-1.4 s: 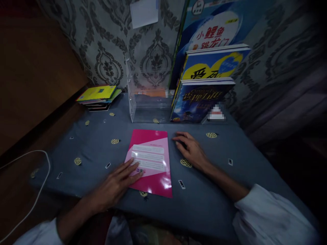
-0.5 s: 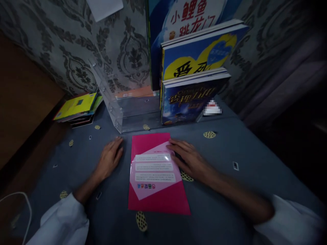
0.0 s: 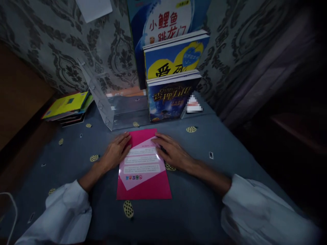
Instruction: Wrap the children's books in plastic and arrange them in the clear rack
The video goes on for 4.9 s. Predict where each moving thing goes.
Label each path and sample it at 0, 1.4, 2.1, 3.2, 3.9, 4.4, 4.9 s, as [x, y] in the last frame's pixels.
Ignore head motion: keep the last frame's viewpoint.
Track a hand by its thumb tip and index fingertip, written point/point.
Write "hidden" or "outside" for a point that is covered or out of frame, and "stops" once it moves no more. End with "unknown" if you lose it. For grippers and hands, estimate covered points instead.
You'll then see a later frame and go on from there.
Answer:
pink children's book: [142, 161] [142, 163] [141, 162] [141, 162] [140, 160] [138, 155] [138, 155]
left hand: [131, 146]/[133, 137] [146, 142]/[155, 135] [148, 142]/[156, 136] [150, 145]/[157, 142] [150, 144]/[156, 139] [147, 140]/[153, 135] [147, 139]/[153, 132]
right hand: [157, 149]/[151, 142] [158, 137]/[150, 126] [162, 143]/[151, 136] [163, 145]/[153, 147] [163, 149]/[152, 147] [158, 152]/[149, 146] [157, 153]/[150, 149]

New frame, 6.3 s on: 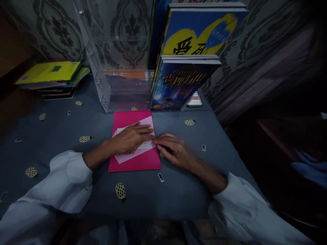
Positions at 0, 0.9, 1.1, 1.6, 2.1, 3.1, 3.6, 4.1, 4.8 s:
left hand: [142, 139]/[155, 138] [145, 152]/[157, 149] [146, 157]/[157, 155] [144, 164]/[158, 163] [148, 177]/[156, 169] [130, 189]/[139, 172] [113, 190]/[122, 174] [113, 186]/[119, 178] [113, 183]/[118, 184]
right hand: [158, 146]/[150, 145] [161, 160]/[151, 157] [162, 164]/[152, 160] [165, 176]/[157, 176] [164, 177]/[157, 179] [161, 178]/[155, 181] [160, 178]/[153, 180] [122, 194]/[111, 173] [115, 178]/[107, 162]

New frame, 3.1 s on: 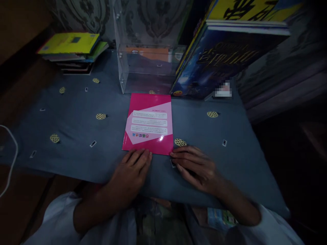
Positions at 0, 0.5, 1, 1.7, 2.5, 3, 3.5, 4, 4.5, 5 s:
pink children's book: [149, 122] [149, 122] [148, 121] [148, 118] [149, 123] [149, 124] [150, 125] [150, 124] [149, 141] [147, 152]
left hand: [143, 168]/[152, 155] [127, 166]/[136, 153] [127, 162]/[132, 157] [127, 160]/[131, 161] [142, 140]/[131, 143] [141, 133]/[133, 140] [132, 102]/[136, 103] [131, 103]/[137, 97] [133, 116]/[141, 109] [133, 122]/[144, 116]
right hand: [177, 163]/[170, 165] [176, 163]/[168, 164] [136, 170]/[126, 151] [130, 156]/[122, 141] [131, 124]/[124, 116] [132, 111]/[126, 103] [144, 108]/[136, 103] [162, 114]/[156, 105] [165, 149]/[159, 129] [163, 190]/[152, 164]

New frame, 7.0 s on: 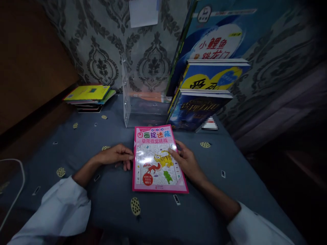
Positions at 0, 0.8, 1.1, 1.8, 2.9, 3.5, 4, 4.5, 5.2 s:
left hand: [136, 158]/[131, 165] [137, 139]/[140, 135] [139, 140]/[142, 135] [142, 139]/[145, 134] [155, 137]/[156, 136] [163, 138]/[168, 134] [164, 141]/[169, 137] [167, 145]/[170, 142] [167, 151]/[172, 146]
right hand: [167, 149]/[167, 140] [170, 152]/[166, 144] [170, 151]/[167, 146] [155, 148]/[153, 137] [160, 142]/[160, 133] [168, 138]/[164, 129] [171, 142]/[165, 133] [174, 153]/[167, 141] [175, 157]/[166, 149]

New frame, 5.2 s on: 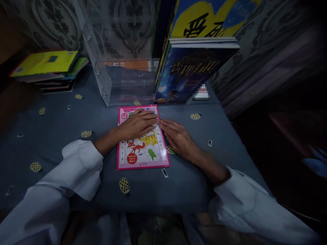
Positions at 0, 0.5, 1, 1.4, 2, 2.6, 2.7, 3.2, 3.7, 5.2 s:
pink children's book: [141, 135] [141, 135] [140, 135] [141, 136] [139, 134] [136, 135] [136, 134] [134, 135] stops
left hand: [155, 127]/[161, 122] [155, 130]/[162, 126] [156, 142]/[163, 136] [157, 149]/[164, 143] [157, 153]/[164, 145] [153, 152]/[161, 144] [152, 152]/[160, 144] [149, 153]/[158, 145] [150, 137]/[157, 131] [146, 165]/[158, 163]
right hand: [164, 133]/[154, 125] [168, 147]/[154, 138] [167, 164]/[158, 150] [167, 167]/[158, 157] [167, 162]/[160, 158] [163, 163]/[154, 157] [162, 163]/[153, 158] [159, 163]/[150, 158] [158, 162]/[152, 156] [164, 160]/[155, 154]

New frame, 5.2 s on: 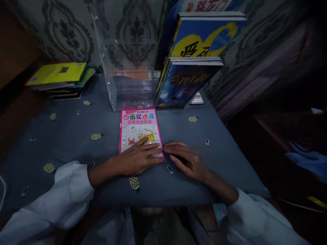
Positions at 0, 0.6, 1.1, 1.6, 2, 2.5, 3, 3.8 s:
left hand: [153, 163]/[164, 161] [155, 164]/[162, 159] [145, 178]/[147, 167] [136, 178]/[140, 166] [136, 178]/[140, 165] [127, 175]/[134, 162] [127, 164]/[132, 159] [131, 151]/[132, 141]
right hand: [170, 156]/[162, 152] [168, 161]/[159, 158] [169, 164]/[158, 158] [160, 174]/[147, 160] [148, 187]/[135, 160] [143, 180]/[129, 158] [138, 161]/[127, 153] [129, 135]/[119, 131]

